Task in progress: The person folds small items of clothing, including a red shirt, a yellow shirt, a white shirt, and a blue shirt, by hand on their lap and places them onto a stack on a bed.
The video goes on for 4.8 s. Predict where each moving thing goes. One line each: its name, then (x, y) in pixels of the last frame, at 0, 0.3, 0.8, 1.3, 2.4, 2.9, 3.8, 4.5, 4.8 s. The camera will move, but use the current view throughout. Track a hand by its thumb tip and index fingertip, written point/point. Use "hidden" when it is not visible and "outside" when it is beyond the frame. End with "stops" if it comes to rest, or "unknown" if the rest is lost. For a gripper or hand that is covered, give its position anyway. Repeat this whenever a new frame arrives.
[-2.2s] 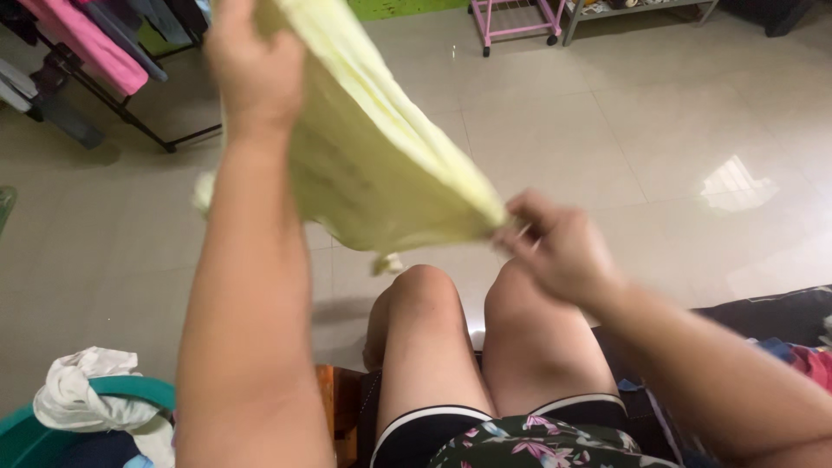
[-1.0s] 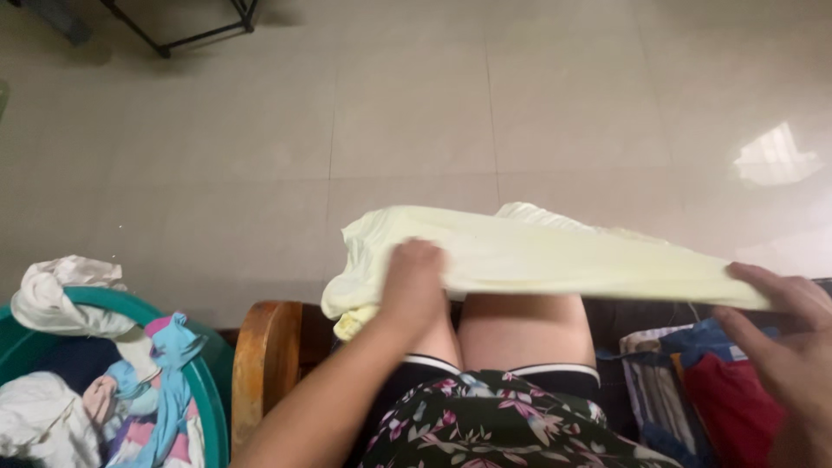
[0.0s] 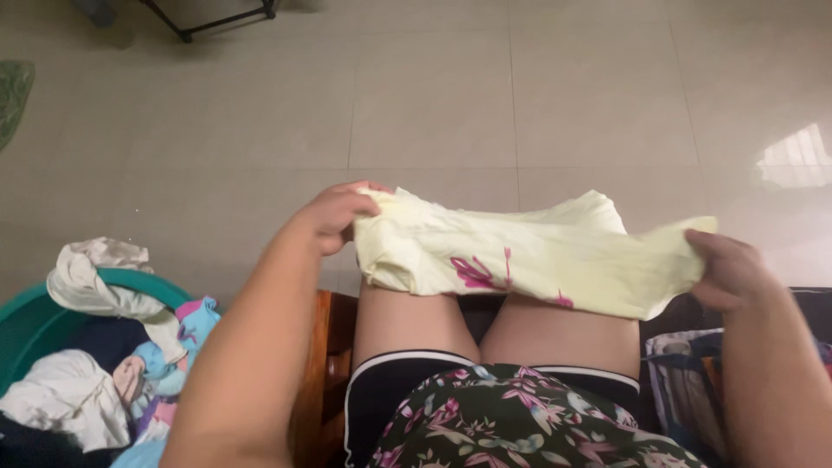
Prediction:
yellow shirt with pink lettering: (520, 257) (525, 253) (525, 240) (516, 169) (499, 285) (500, 259) stops
left hand: (377, 212)/(393, 196) (420, 242)/(395, 177) (368, 176)/(374, 140) (317, 100)/(319, 87) (378, 361)/(371, 338) (413, 310)/(413, 307) (409, 315)/(408, 312) (411, 317)/(410, 317) (398, 310)/(397, 304)
right hand: (699, 234)/(686, 246) (656, 256)/(643, 261) (674, 273)/(669, 276) (744, 161)/(752, 144) (668, 299)/(664, 263) (423, 275)/(411, 259) (434, 290)/(432, 286) (406, 274)/(374, 241) (411, 282)/(384, 238)

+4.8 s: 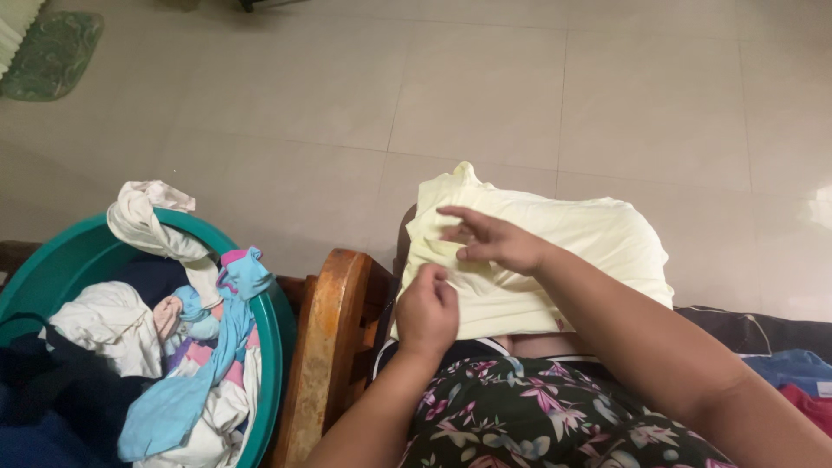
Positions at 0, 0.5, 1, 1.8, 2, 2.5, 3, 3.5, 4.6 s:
yellow shirt with pink lettering: (553, 241) (569, 251) (523, 253) (545, 277) (540, 278) (543, 250) (537, 279) (537, 277) (566, 264)
left hand: (444, 282)/(443, 277) (442, 281)/(431, 250) (475, 237)/(428, 209) (444, 166)/(432, 177) (439, 168)/(427, 176) (417, 131)/(408, 120) (401, 275)/(407, 273) (399, 198)/(410, 193) (460, 222)/(453, 216)
right hand: (462, 255)/(437, 210) (480, 263)/(467, 216) (508, 272)/(536, 219) (616, 218)/(602, 220) (630, 209)/(608, 218) (707, 198)/(703, 194) (728, 289)/(717, 278) (648, 245)/(643, 220) (460, 235)/(465, 231)

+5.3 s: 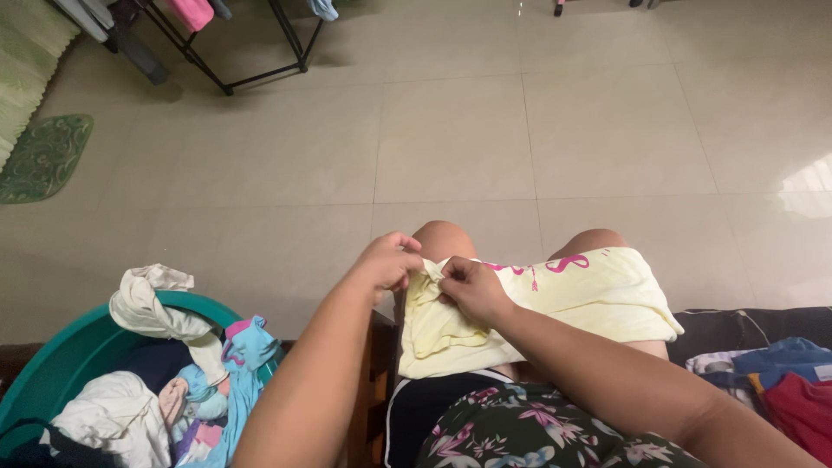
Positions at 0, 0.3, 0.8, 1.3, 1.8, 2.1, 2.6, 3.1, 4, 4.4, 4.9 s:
yellow shirt with pink lettering: (539, 299) (539, 301) (514, 308) (509, 306) (514, 301) (551, 293) (573, 293) (501, 292) (519, 298) (475, 294) (438, 303)
left hand: (419, 266)/(417, 250) (392, 265)/(397, 251) (397, 267)/(405, 260) (383, 250)/(384, 248) (421, 265)/(430, 258) (467, 298)/(432, 256) (486, 274)/(445, 247) (554, 262)/(564, 258) (443, 267)/(432, 243) (427, 257)/(435, 260) (411, 292)/(397, 265)
right hand: (442, 282)/(443, 283) (450, 283)/(448, 273) (600, 247)/(610, 238) (614, 257)/(608, 269) (621, 279)/(607, 291) (714, 249)/(710, 229) (730, 245)/(768, 196) (584, 289)/(594, 228) (616, 288)/(616, 279) (523, 282)/(527, 239) (453, 287)/(457, 252)

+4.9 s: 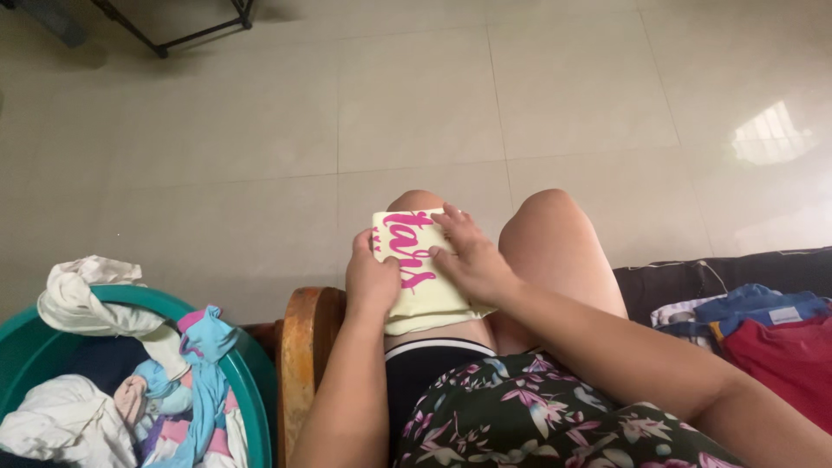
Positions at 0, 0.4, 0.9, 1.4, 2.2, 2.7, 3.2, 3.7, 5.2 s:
yellow shirt with pink lettering: (419, 270) (413, 274) (423, 261) (417, 277) (427, 230) (665, 289) outside outside outside
left hand: (390, 260)/(374, 231) (372, 256)/(362, 256) (427, 267)/(409, 230) (427, 283)/(381, 246) (421, 245)/(467, 252) (630, 211)/(686, 244) outside (778, 382)/(759, 362) (667, 268)/(704, 191)
right hand: (435, 254)/(438, 216) (437, 249)/(454, 227) (421, 244)/(432, 205) (433, 266)/(453, 243) (481, 287)/(447, 251) (709, 357)/(741, 314) outside outside (680, 279)/(735, 200)

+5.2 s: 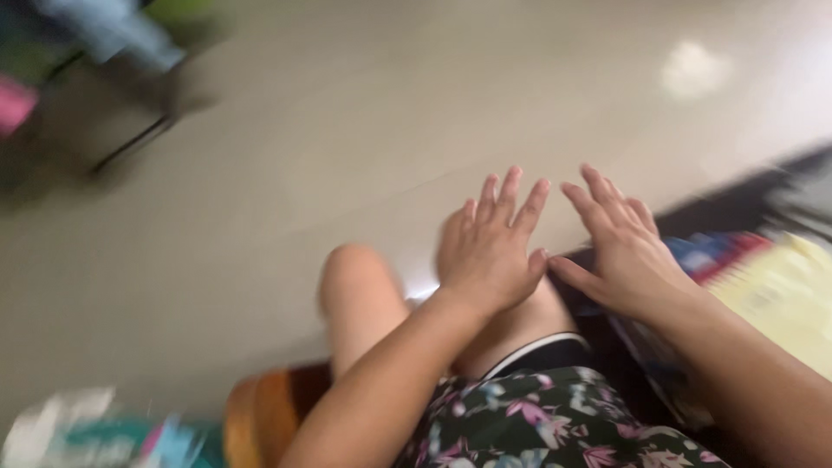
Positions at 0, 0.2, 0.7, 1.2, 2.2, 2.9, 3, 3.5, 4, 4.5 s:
small off-white shirt: (58, 419) (58, 419) (58, 419) (92, 394) (23, 311) (394, 239) (405, 238) (426, 180) (439, 224) (481, 230)
left hand: (545, 255)/(543, 182) (418, 282)/(391, 213) (227, 414)/(157, 393) (173, 393)/(164, 385) outside (406, 186)/(370, 144) (423, 188)/(400, 174) (319, 144)/(335, 137) (404, 160)/(406, 158) (573, 294)/(569, 290)
right hand: (555, 262)/(570, 182) (424, 282)/(404, 206) (267, 406)/(206, 352) (252, 428)/(196, 390) (143, 317)/(127, 273) (436, 154)/(433, 152) (454, 151)/(451, 148) (564, 145)/(549, 141) (535, 198)/(535, 184) (440, 204)/(427, 199)

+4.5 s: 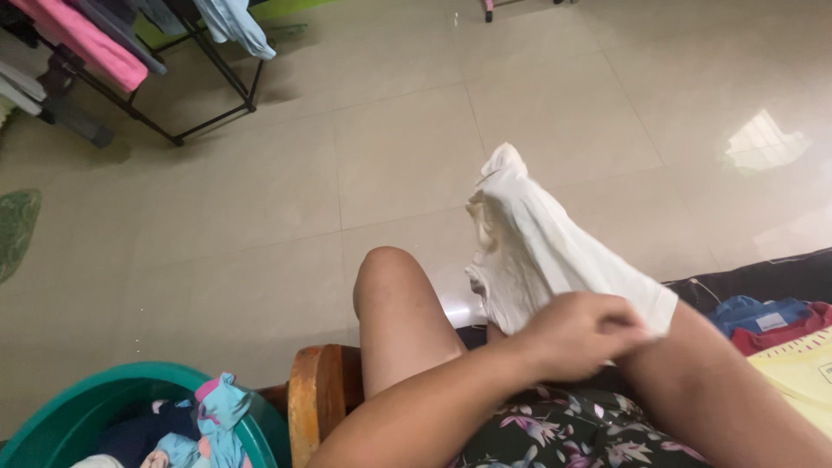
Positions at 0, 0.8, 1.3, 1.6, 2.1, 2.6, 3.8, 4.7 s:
small off-white shirt: (553, 254) (499, 228) (497, 262) (559, 269) (500, 247) (499, 217) (486, 285) (477, 227)
left hand: (641, 334)/(633, 329) (467, 193)/(482, 190) (467, 228)/(478, 227) (513, 284)/(509, 262) (435, 202)/(442, 204) (346, 192)/(346, 177) (398, 271)/(412, 260) (372, 221)/(381, 216)
right hand: (496, 222)/(483, 215) (463, 135)/(454, 125) (570, 203)/(559, 191) (571, 237)/(561, 223) (536, 246)/(519, 236) (683, 153)/(673, 152) (578, 331)/(555, 296) (599, 192)/(587, 186)

